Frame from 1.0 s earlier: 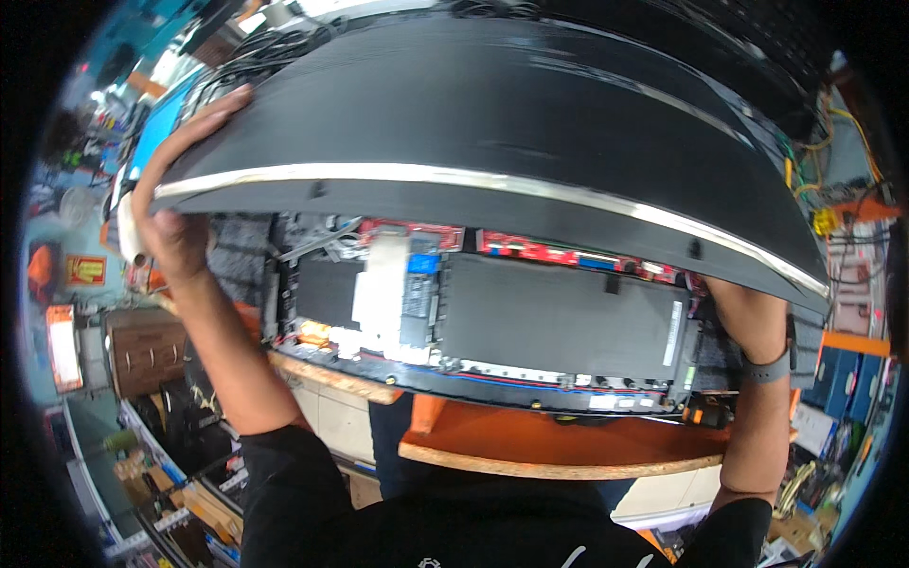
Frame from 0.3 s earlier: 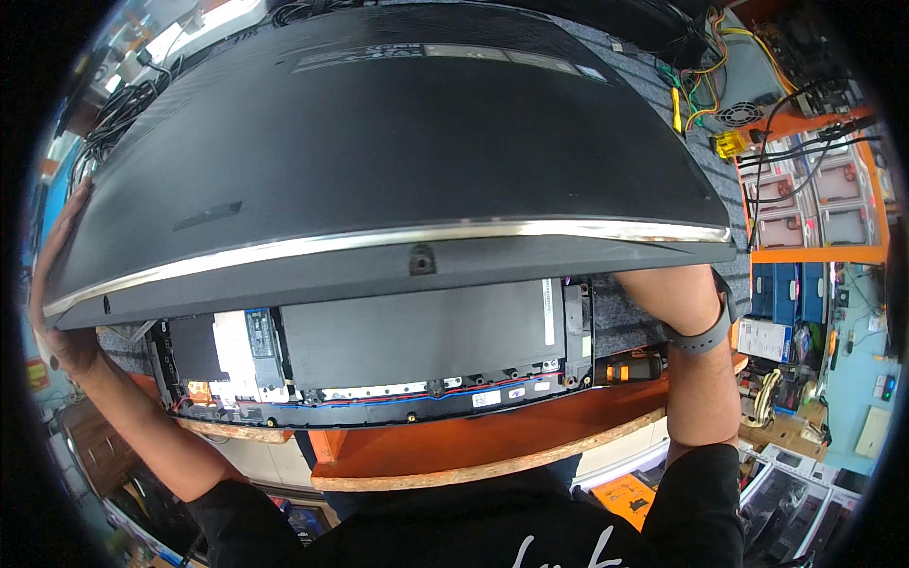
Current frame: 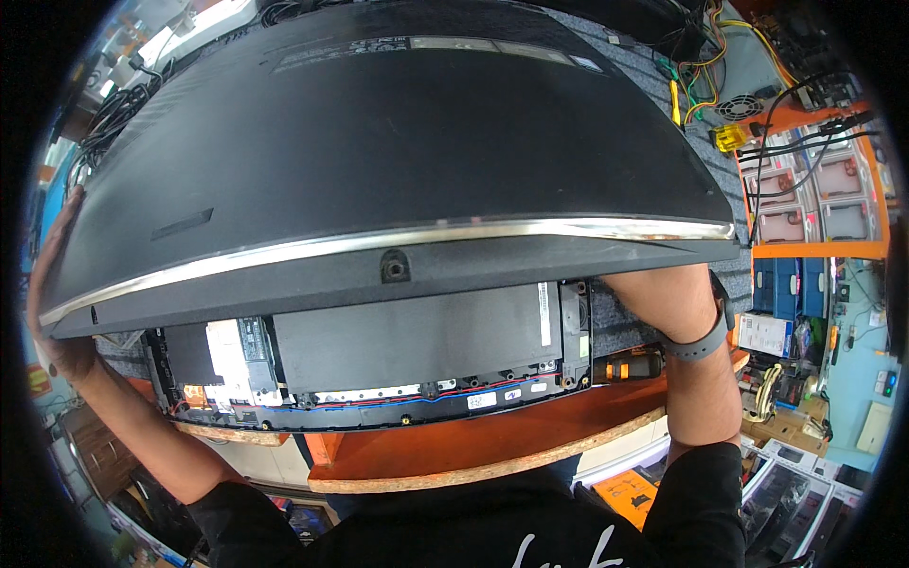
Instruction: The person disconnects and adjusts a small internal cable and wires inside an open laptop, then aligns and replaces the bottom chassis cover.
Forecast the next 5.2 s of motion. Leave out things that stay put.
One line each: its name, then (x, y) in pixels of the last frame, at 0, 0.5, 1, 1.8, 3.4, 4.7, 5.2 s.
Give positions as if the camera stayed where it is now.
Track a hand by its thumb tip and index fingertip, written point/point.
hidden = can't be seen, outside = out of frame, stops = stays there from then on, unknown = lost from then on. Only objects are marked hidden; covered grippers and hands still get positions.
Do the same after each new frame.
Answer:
black laptop bottom cover: (386, 146) (393, 146) (394, 145) (400, 148) (404, 148) hidden (395, 162)
left hand: (51, 343)/(69, 224) (61, 327)/(75, 225) (63, 345)/(72, 227) (70, 345)/(72, 229) (72, 347)/(74, 230) unknown
right hand: (578, 251)/(574, 226) (576, 256)/(576, 226) (569, 251)/(570, 225) (560, 253)/(562, 232) (560, 254)/(560, 236) (578, 271)/(578, 235) (679, 250)/(680, 226)

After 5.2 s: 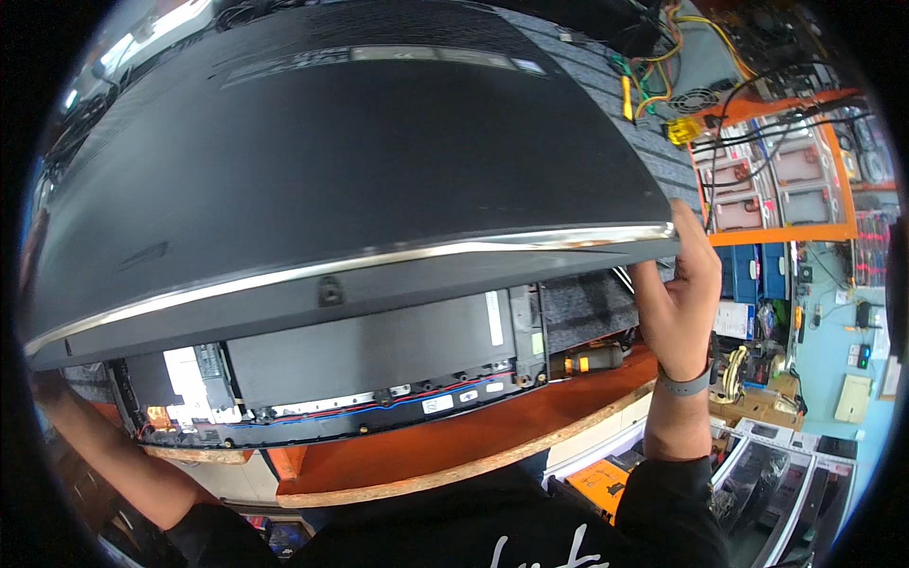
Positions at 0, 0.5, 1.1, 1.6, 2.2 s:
right hand: (633, 244)/(632, 219) (581, 252)/(587, 228) (588, 263)/(582, 242) (580, 257)/(581, 236) (579, 249)/(585, 224)

